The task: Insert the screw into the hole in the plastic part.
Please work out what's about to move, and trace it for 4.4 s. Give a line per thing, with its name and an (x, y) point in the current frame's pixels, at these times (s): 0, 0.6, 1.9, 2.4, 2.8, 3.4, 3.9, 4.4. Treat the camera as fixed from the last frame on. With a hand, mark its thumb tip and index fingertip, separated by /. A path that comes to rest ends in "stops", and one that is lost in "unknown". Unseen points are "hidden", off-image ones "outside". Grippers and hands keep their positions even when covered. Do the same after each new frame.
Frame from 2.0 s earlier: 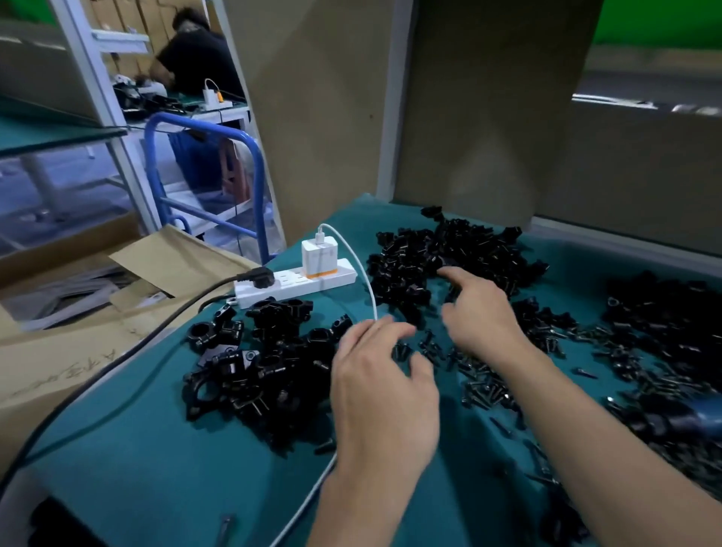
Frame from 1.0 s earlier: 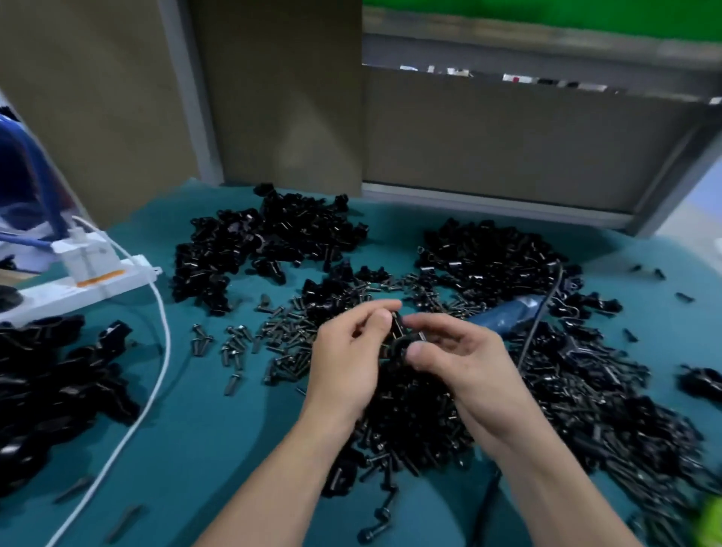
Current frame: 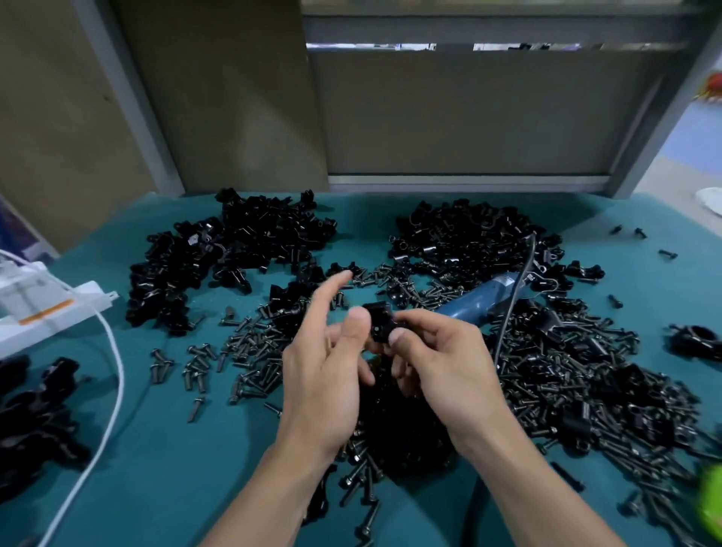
black plastic clamp part: (379, 323) (321, 309) (365, 332) (365, 341) (380, 337) (380, 350) (380, 347) (391, 327)
black plastic clamp half: hidden hidden (399, 322) (392, 341) (401, 316) (393, 322) (400, 337) (408, 315)
left hand: (360, 310)/(364, 279) (327, 303)/(347, 297) (393, 344)/(393, 318) (400, 350)/(394, 356) (399, 356)/(396, 289) (398, 363)/(423, 320) (392, 365)/(414, 308) (407, 336)/(402, 301)
right hand: (393, 327)/(380, 314) (440, 254)/(430, 257) (399, 338)/(390, 292) (394, 364)/(383, 329) (402, 326)/(389, 316) (401, 333)/(376, 323) (394, 363)/(379, 335) (400, 343)/(397, 308)

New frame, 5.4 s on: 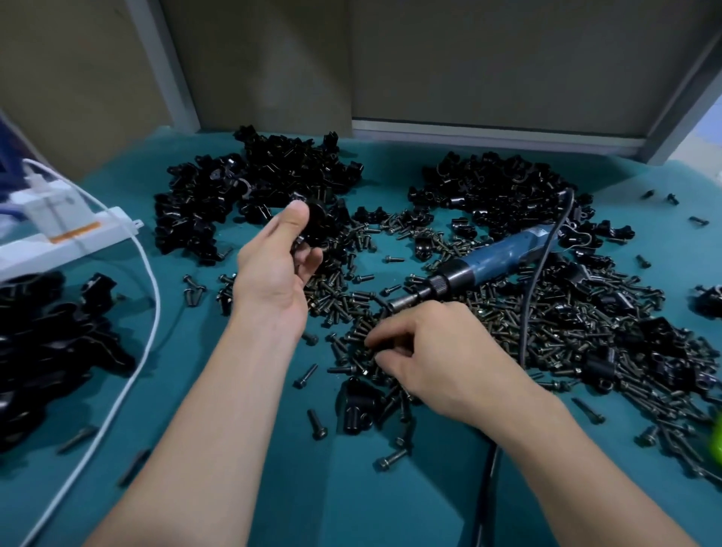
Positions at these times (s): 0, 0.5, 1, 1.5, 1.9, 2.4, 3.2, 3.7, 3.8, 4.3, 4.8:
black plastic clamp part: (314, 223) (331, 224) (342, 234) (336, 246) (352, 257) (352, 255) (374, 259) (360, 261) (362, 262) (372, 266) (376, 267)
black plastic clamp half: (317, 220) (334, 221) (347, 230) (341, 246) (357, 257) (357, 256) (380, 262) (365, 264) (367, 264) (377, 268) (381, 270)
left hand: (305, 209)/(307, 215) (328, 213)/(320, 208) (334, 217)/(325, 210) (337, 239)/(321, 221) (355, 247)/(340, 228) (350, 245)/(338, 228) (374, 257)/(370, 239) (358, 254)/(349, 233) (359, 256)/(348, 234) (369, 264)/(359, 240) (374, 266)/(365, 242)
right hand: (374, 348)/(361, 335) (387, 334)/(390, 341) (407, 339)/(392, 323) (414, 313)/(400, 320) (379, 319)/(378, 324) (396, 308)/(405, 286) (407, 298)/(416, 278) (528, 288)/(518, 292) (533, 285)/(551, 311) (497, 300)/(479, 305) (502, 299)/(493, 308)

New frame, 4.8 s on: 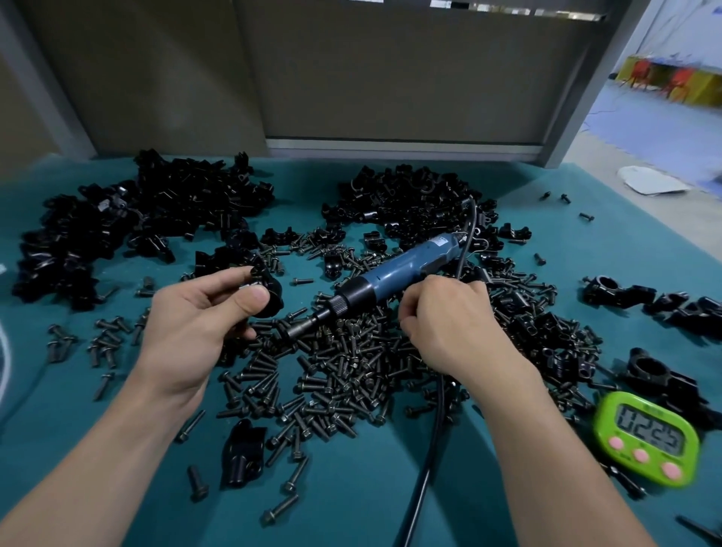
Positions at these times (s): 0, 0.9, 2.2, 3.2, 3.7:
black plastic clamp part: (266, 294) (282, 307) (279, 312) (274, 312) (282, 313)
black plastic clamp half: (272, 297) (296, 295) (301, 301) (292, 299) (300, 301)
left hand: (260, 294)/(255, 268) (300, 317)/(300, 286) (309, 319)/(301, 282) (308, 320)/(298, 284) (313, 326)/(300, 293)
right hand: (411, 311)/(402, 321) (310, 308)/(313, 293) (320, 306)/(315, 312) (309, 304)/(314, 321) (314, 301)/(322, 328)

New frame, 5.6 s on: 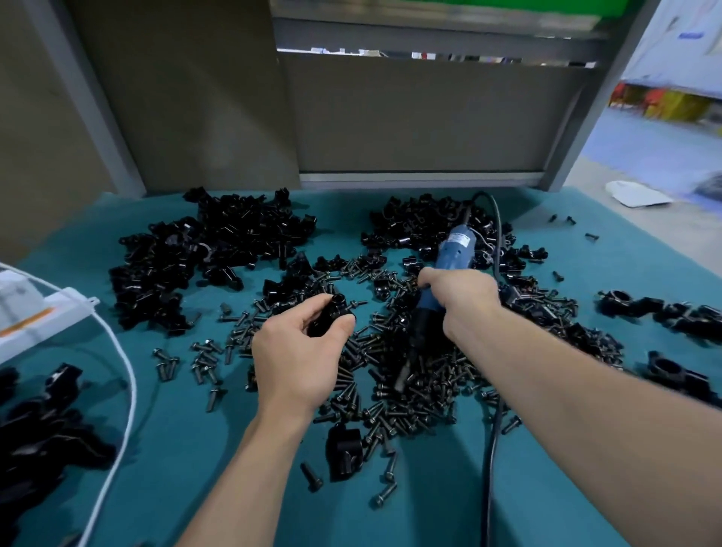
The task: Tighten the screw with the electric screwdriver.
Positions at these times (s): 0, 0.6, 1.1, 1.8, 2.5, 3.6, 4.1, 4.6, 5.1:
blue electric screwdriver: (446, 276) (493, 264) (486, 266) (474, 271) (474, 269) (489, 246) (482, 260) (470, 279) (470, 275)
black plastic clamp part: (327, 316) (350, 328) (356, 330) (345, 330) (344, 329) (374, 341) (371, 345) (363, 358) (331, 316)
black plastic clamp half: (337, 307) (360, 319) (366, 321) (354, 321) (353, 320) (380, 338) (378, 342) (357, 329) (338, 315)
metal screw: (354, 306) (376, 322) (378, 322) hidden hidden hidden hidden hidden hidden
left hand: (349, 316)/(327, 291) (367, 334)/(354, 307) (375, 340)/(363, 313) (365, 338)/(349, 309) (365, 338)/(349, 309) (376, 333)/(378, 328) (369, 330)/(377, 331) (378, 332)/(378, 334) (315, 299)/(320, 306)
right hand: (411, 276)/(440, 283) (463, 241)/(479, 248) (462, 243)/(477, 247) (451, 246)/(465, 250) (447, 248)/(463, 252) (462, 227)/(462, 204) (468, 238)/(466, 224) (465, 250)/(465, 253) (479, 246)/(476, 253)

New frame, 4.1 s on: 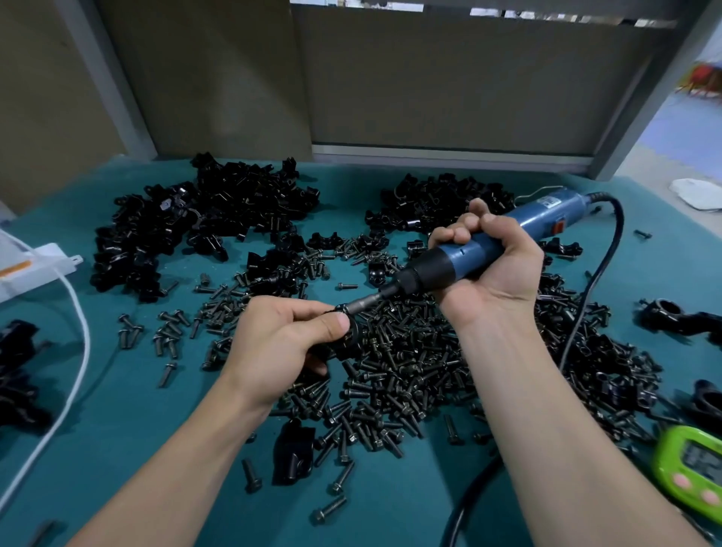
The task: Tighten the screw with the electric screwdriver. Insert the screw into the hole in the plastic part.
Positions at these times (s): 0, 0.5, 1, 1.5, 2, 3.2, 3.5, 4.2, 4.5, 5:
blue electric screwdriver: (485, 248) (471, 270) (477, 267) (439, 258) (446, 263) stops
black plastic clamp part: (342, 336) (329, 350) (303, 299) (273, 289) (279, 292) (288, 297) (274, 292) (272, 288) (248, 283) (306, 304)
black plastic clamp half: (350, 334) (329, 316) (310, 298) (281, 285) (288, 288) (296, 295) (283, 288) (280, 285) (256, 280) (315, 299)
metal screw: hidden hidden hidden hidden hidden hidden hidden hidden (337, 344) (350, 303)
left hand: (343, 319)/(349, 321) (350, 322)/(351, 324) (286, 278)/(292, 286) (300, 300)/(296, 287) (304, 304)/(304, 289) (313, 310)/(310, 268) (301, 299)/(295, 279) (292, 288)/(279, 270) (272, 276)/(256, 264) (334, 323)/(327, 295)
right hand: (470, 219)/(470, 203) (467, 236)/(469, 239) (490, 233)/(488, 243) (456, 258)/(454, 248) (367, 344)/(381, 339) (396, 313)/(374, 316) (379, 331)/(367, 329) (380, 301)/(384, 314) (341, 346)/(331, 340) (350, 311)/(353, 291)

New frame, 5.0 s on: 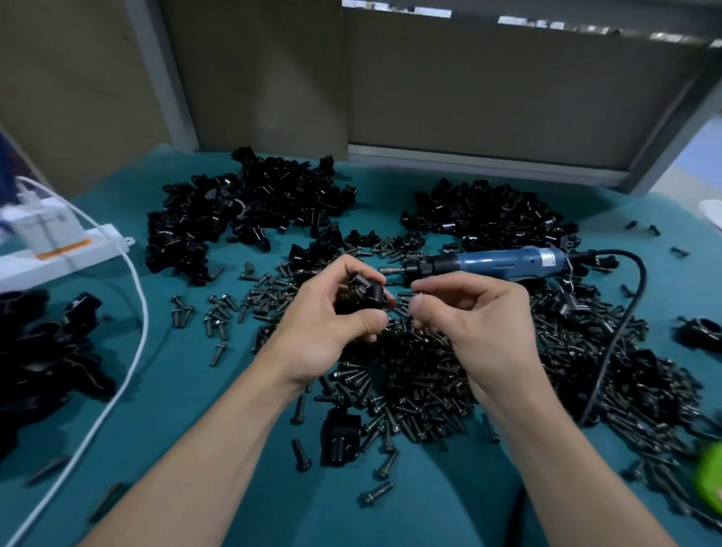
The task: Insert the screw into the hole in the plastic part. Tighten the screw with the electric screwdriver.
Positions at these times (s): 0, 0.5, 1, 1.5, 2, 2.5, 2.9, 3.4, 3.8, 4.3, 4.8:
blue electric screwdriver: (491, 265) (491, 265) (491, 265) (491, 265) (491, 265) (487, 264) (485, 254) (559, 283) (558, 300) (551, 301) (548, 304)
black plastic clamp part: (361, 295) (377, 305) (377, 309) (385, 317) (374, 312) (359, 303) (357, 301) (372, 307) (388, 326) stops
black plastic clamp half: (370, 291) (386, 299) (386, 302) (395, 312) (380, 302) (370, 299) (368, 299) (377, 297) (394, 316) stops
left hand: (385, 316)/(384, 288) (416, 329)/(408, 297) (409, 333)/(407, 302) (412, 340)/(405, 303) (402, 326)/(390, 301) (386, 314)/(381, 285) (380, 321)/(372, 290) (391, 315)/(388, 296) (409, 343)/(412, 322) (401, 341)/(412, 325) (407, 342)/(409, 319)
right hand: (404, 305)/(411, 285) (401, 294)/(410, 319) (407, 301)/(412, 315) (413, 299)/(435, 340) (437, 275)/(430, 319) (477, 241)/(488, 267) (479, 235)/(481, 249) (535, 250)/(546, 254) (546, 265)/(554, 270) (534, 269)/(546, 270) (529, 274)/(546, 279)

